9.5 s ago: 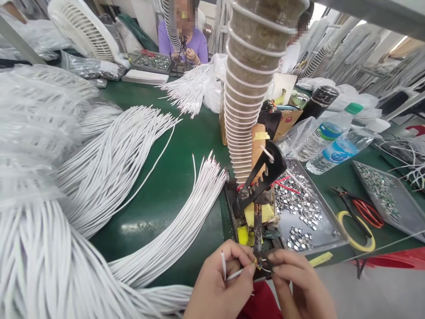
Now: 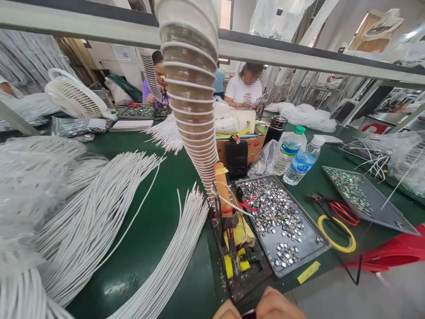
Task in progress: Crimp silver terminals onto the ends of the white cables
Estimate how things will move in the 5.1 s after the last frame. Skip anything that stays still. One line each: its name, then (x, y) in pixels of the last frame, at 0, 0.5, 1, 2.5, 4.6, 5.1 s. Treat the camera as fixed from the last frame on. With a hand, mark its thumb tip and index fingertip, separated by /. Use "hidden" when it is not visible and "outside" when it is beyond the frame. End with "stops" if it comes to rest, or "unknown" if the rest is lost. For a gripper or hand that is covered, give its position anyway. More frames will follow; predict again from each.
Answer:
small bunch of white cables: hidden hidden hidden (218, 306) hidden (226, 316)
silver terminal: hidden hidden (260, 276) (250, 287) hidden hidden
silver terminal: hidden hidden hidden hidden (271, 249) (249, 297)

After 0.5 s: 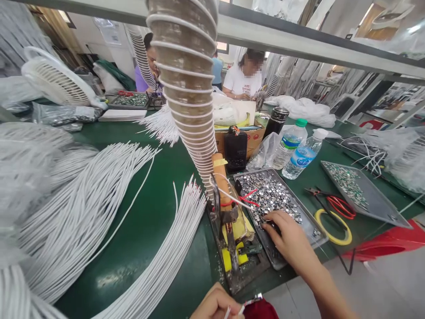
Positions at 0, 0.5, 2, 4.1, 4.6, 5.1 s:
small bunch of white cables: hidden hidden (215, 301) hidden (223, 309) (222, 307)
silver terminal: hidden (258, 270) (248, 280) hidden hidden hidden
silver terminal: hidden hidden hidden (269, 243) (247, 291) (250, 289)
right hand: (266, 219)/(263, 221) (270, 272)/(261, 274) (256, 286)/(251, 292) (272, 244)/(268, 246) (257, 287)/(252, 294) (262, 289)/(253, 290)

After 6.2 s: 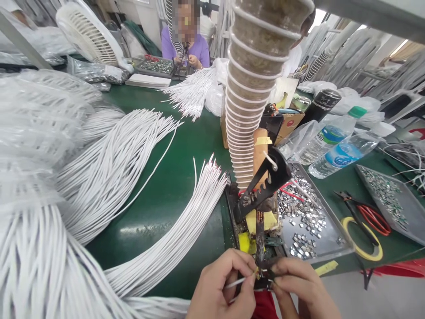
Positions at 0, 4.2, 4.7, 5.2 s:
right hand: (276, 277)/(276, 286) (291, 225)/(289, 231) (272, 277)/(270, 283) unknown

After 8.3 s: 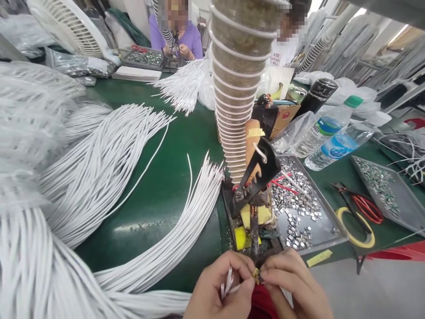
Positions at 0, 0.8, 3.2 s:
small bunch of white cables: hidden (225, 271) (234, 281)
silver terminal: (260, 276) (261, 262) hidden
right hand: (267, 274)/(262, 279) (269, 268)/(264, 276) (284, 259)/(280, 263)

